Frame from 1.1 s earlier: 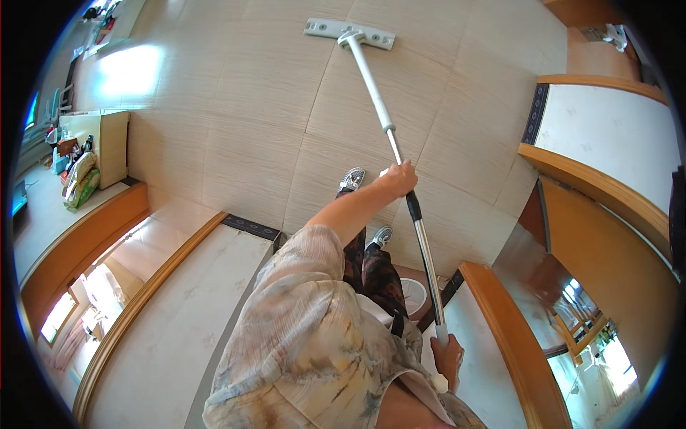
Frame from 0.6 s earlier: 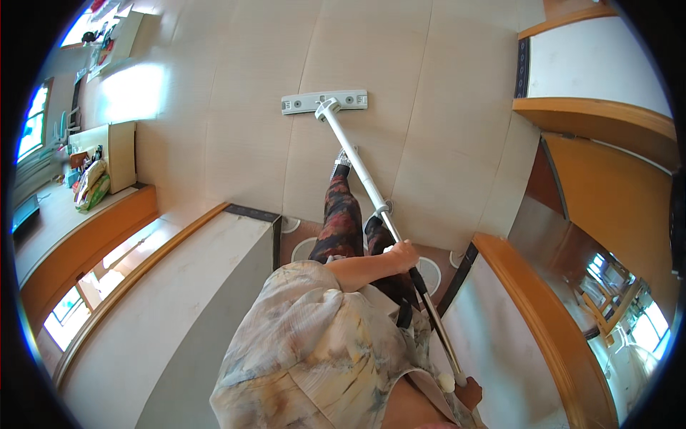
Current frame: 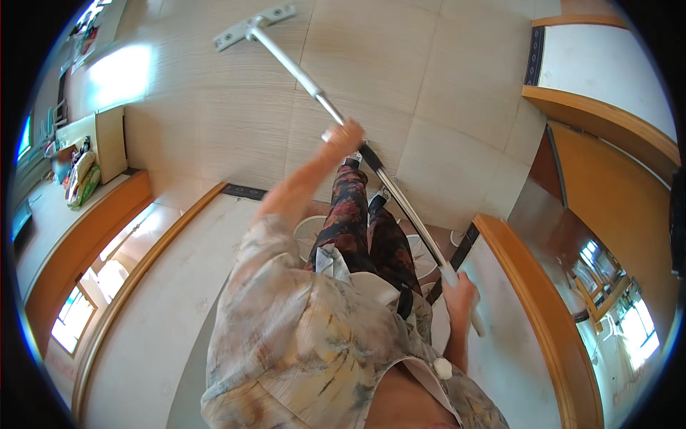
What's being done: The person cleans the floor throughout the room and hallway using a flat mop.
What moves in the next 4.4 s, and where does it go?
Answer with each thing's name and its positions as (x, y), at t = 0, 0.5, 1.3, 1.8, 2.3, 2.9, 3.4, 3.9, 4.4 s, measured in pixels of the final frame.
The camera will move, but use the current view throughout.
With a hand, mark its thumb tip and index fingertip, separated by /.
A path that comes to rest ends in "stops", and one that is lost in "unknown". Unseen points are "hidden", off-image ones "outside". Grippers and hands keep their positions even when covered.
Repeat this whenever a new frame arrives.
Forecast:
white flat mop with metal handle: (320, 97) (281, 77) (393, 225) (445, 131) (461, 119) (400, 231) (340, 204) (271, 192) (365, 211)
left hand: (351, 141)/(350, 137) (309, 110)/(310, 107) (408, 280)/(409, 274) (439, 196)/(444, 194) (447, 174)/(451, 172) (404, 281)/(407, 275) (381, 243)/(379, 239) (318, 197)/(317, 193) (401, 227)/(401, 223)
right hand: (447, 278)/(457, 280) (417, 225)/(428, 226) (443, 374)/(449, 378) (430, 329)/(438, 336) (419, 313)/(425, 316) (424, 381)/(431, 382) (456, 341)/(465, 344) (437, 290)/(452, 288) (505, 342)/(513, 344)

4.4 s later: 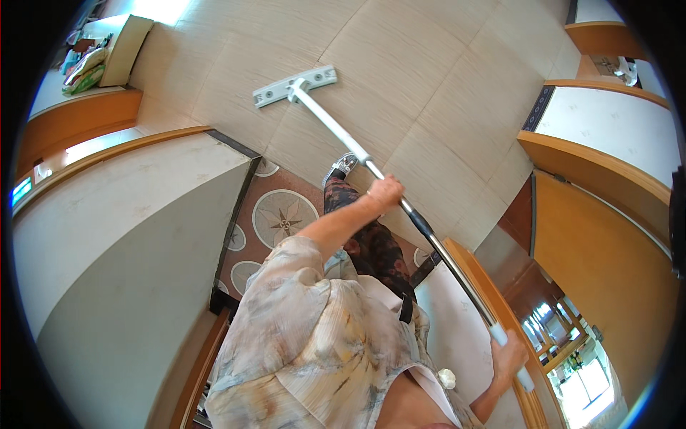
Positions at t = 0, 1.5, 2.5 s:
white flat mop with metal handle: (368, 162) (397, 177) (403, 183)
left hand: (393, 198)/(394, 195) (434, 216)/(432, 212) (417, 224)/(418, 221)
right hand: (497, 338)/(506, 340) (556, 336)/(561, 333) (474, 363)/(482, 365)

